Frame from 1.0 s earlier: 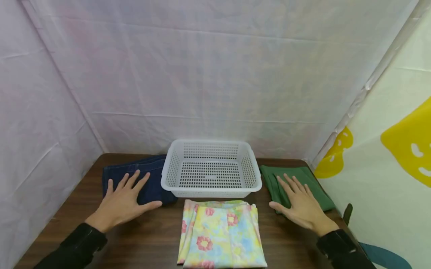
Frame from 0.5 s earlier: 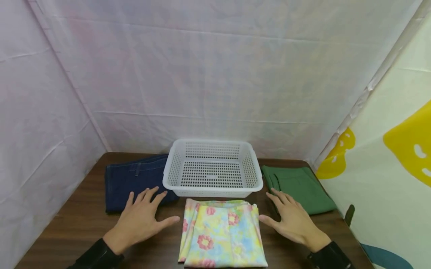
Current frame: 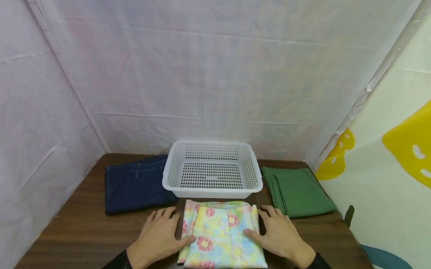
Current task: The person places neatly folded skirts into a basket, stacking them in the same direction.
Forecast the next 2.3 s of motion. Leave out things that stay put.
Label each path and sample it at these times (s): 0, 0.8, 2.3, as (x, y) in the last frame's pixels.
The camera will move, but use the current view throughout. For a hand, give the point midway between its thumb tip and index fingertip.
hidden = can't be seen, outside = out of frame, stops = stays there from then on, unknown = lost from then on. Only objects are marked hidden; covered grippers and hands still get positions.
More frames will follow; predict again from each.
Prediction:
folded pastel floral skirt: (222, 234) (222, 235) (222, 189)
left hand: (188, 225) (204, 227) (196, 182)
right hand: (249, 218) (234, 221) (240, 169)

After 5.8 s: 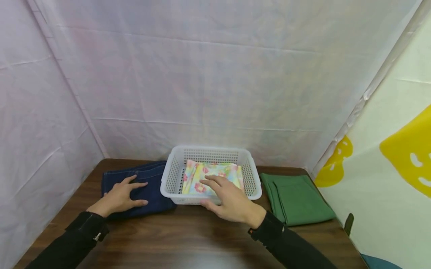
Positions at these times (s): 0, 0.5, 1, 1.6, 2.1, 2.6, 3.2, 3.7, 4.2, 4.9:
folded dark blue denim skirt: (135, 190) (134, 196) (127, 213) (126, 234) (141, 240) (176, 240) (205, 243) stops
left hand: (146, 192) (140, 202) (133, 214) (129, 236) (148, 242) (180, 243) (205, 249) (200, 244) (169, 224) (177, 236)
right hand: (199, 190) (187, 204) (169, 230) (155, 241) (167, 236) (201, 232) (228, 231) (227, 229) (243, 218) (231, 230)

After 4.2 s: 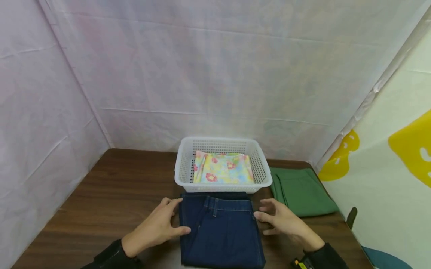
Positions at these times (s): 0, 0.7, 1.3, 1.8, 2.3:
left hand: (186, 213) (193, 224) (204, 228) (208, 232) (208, 232)
right hand: (255, 206) (244, 217) (230, 216) (230, 219) (237, 211)

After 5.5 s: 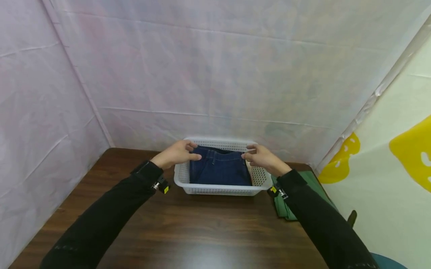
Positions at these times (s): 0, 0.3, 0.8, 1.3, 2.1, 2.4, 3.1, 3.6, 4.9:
folded green skirt: (300, 194) (300, 194) (300, 194) (300, 194) (302, 199) (300, 207) (296, 225) (284, 231) (220, 233)
left hand: (197, 151) (196, 154) (196, 165) (204, 184) (234, 215) (245, 221) (259, 225) (247, 228) (196, 219)
right hand: (243, 151) (246, 151) (264, 157) (275, 173) (273, 193) (271, 199) (269, 216) (257, 217) (206, 228)

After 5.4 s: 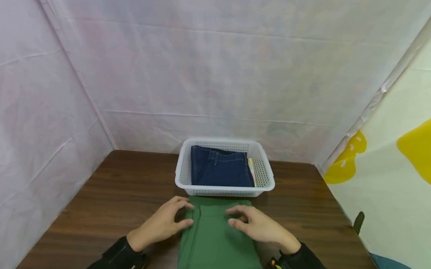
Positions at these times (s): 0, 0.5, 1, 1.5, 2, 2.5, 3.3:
folded green skirt: (218, 234) (218, 234) (215, 234) (215, 233) (221, 230) (225, 219) (226, 179)
left hand: (194, 215) (183, 218) (193, 223) (205, 228) (208, 221) (209, 206) (211, 170)
right hand: (225, 216) (256, 211) (246, 217) (226, 222) (234, 215) (238, 201) (240, 168)

